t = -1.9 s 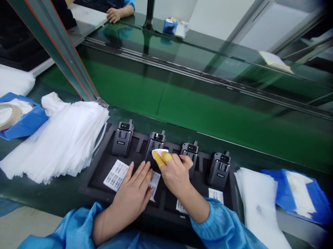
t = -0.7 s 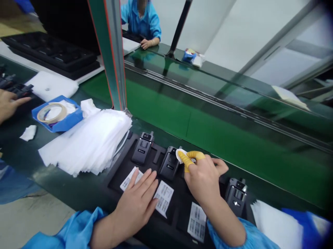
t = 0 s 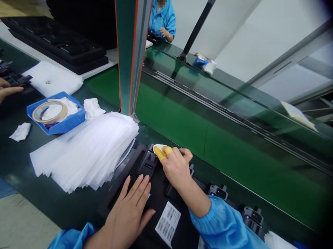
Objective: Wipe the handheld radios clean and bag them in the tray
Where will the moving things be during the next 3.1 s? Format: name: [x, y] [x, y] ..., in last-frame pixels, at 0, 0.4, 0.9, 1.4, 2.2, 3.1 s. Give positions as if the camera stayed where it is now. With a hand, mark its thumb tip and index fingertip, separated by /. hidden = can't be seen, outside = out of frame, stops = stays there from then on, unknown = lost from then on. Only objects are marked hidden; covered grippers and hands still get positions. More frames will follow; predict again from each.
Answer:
small white cleaning wipe: [158, 148] [155, 145] [153, 147] [174, 148] [173, 151] [154, 166]
right hand: [163, 155]/[158, 155] [161, 152]/[157, 157] [162, 153]/[158, 156] [185, 155]/[178, 160] [183, 158]/[177, 166] [157, 176]/[153, 179]

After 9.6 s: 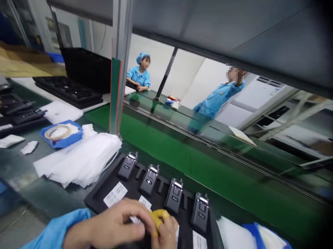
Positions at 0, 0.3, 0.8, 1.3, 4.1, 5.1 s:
small white cleaning wipe: hidden [153, 176] [134, 157] [145, 161] outside [212, 195]
left hand: [149, 232]/[155, 234] [124, 194]/[130, 188] [126, 195]/[130, 181] [127, 193]/[129, 180] [185, 243]/[180, 237] outside/[213, 236]
right hand: [160, 228]/[149, 215] [163, 182]/[154, 178] [138, 159]/[136, 163] [149, 165]/[144, 168] outside [218, 206]/[212, 205]

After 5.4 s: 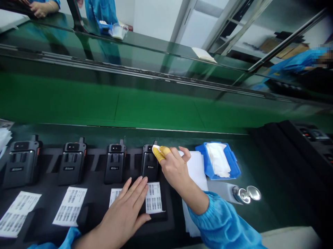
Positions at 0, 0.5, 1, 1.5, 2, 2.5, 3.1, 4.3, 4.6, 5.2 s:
small white cleaning wipe: [157, 148] [150, 146] [165, 145] [161, 148] [159, 150] [167, 149] [258, 189] [159, 149] [162, 149] [158, 146]
left hand: [150, 212]/[150, 188] [149, 211]/[151, 187] [149, 210]/[151, 187] [150, 209]/[150, 187] [149, 209]/[151, 187] [148, 209]/[150, 187] [151, 209]/[156, 183] [148, 207]/[151, 188] stops
right hand: [163, 157]/[159, 162] [156, 152]/[154, 157] [171, 154]/[166, 160] [168, 154]/[164, 158] [166, 155]/[161, 157] [177, 155]/[171, 160] [279, 213]/[261, 209] [167, 154]/[161, 155] [169, 153]/[164, 156] [164, 152]/[161, 159]

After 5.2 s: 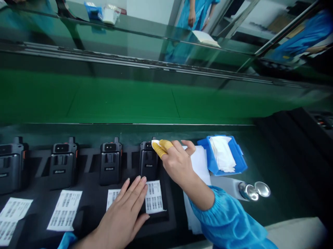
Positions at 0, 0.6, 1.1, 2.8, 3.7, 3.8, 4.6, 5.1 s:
small white cleaning wipe: [156, 143] [151, 166] [157, 164] [202, 162] [115, 151] [117, 151] [119, 146] [124, 146]
left hand: [147, 210]/[149, 187] [147, 210]/[149, 189] [146, 210]/[149, 189] [107, 219]/[113, 199] [109, 218]/[113, 195] [109, 218]/[113, 195] stops
right hand: [163, 150]/[160, 157] [161, 175]/[153, 174] [167, 174]/[160, 175] [199, 175]/[196, 184] [123, 158]/[123, 165] [125, 158]/[125, 165] [126, 153]/[124, 158] [131, 153]/[130, 162]

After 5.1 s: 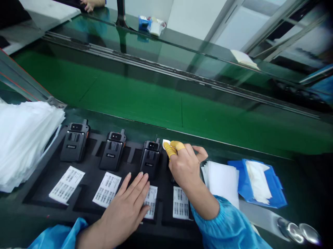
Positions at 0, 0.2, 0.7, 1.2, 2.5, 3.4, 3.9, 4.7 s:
small white cleaning wipe: [166, 143] [157, 143] [158, 145] [158, 145] [158, 146] [157, 144] [156, 143] [148, 146]
right hand: [174, 152]/[169, 160] [167, 151]/[163, 158] [169, 155]/[164, 161] [170, 157]/[165, 163] [169, 157]/[163, 162] [168, 154]/[162, 160] [166, 151]/[161, 157] [154, 151]/[151, 154]

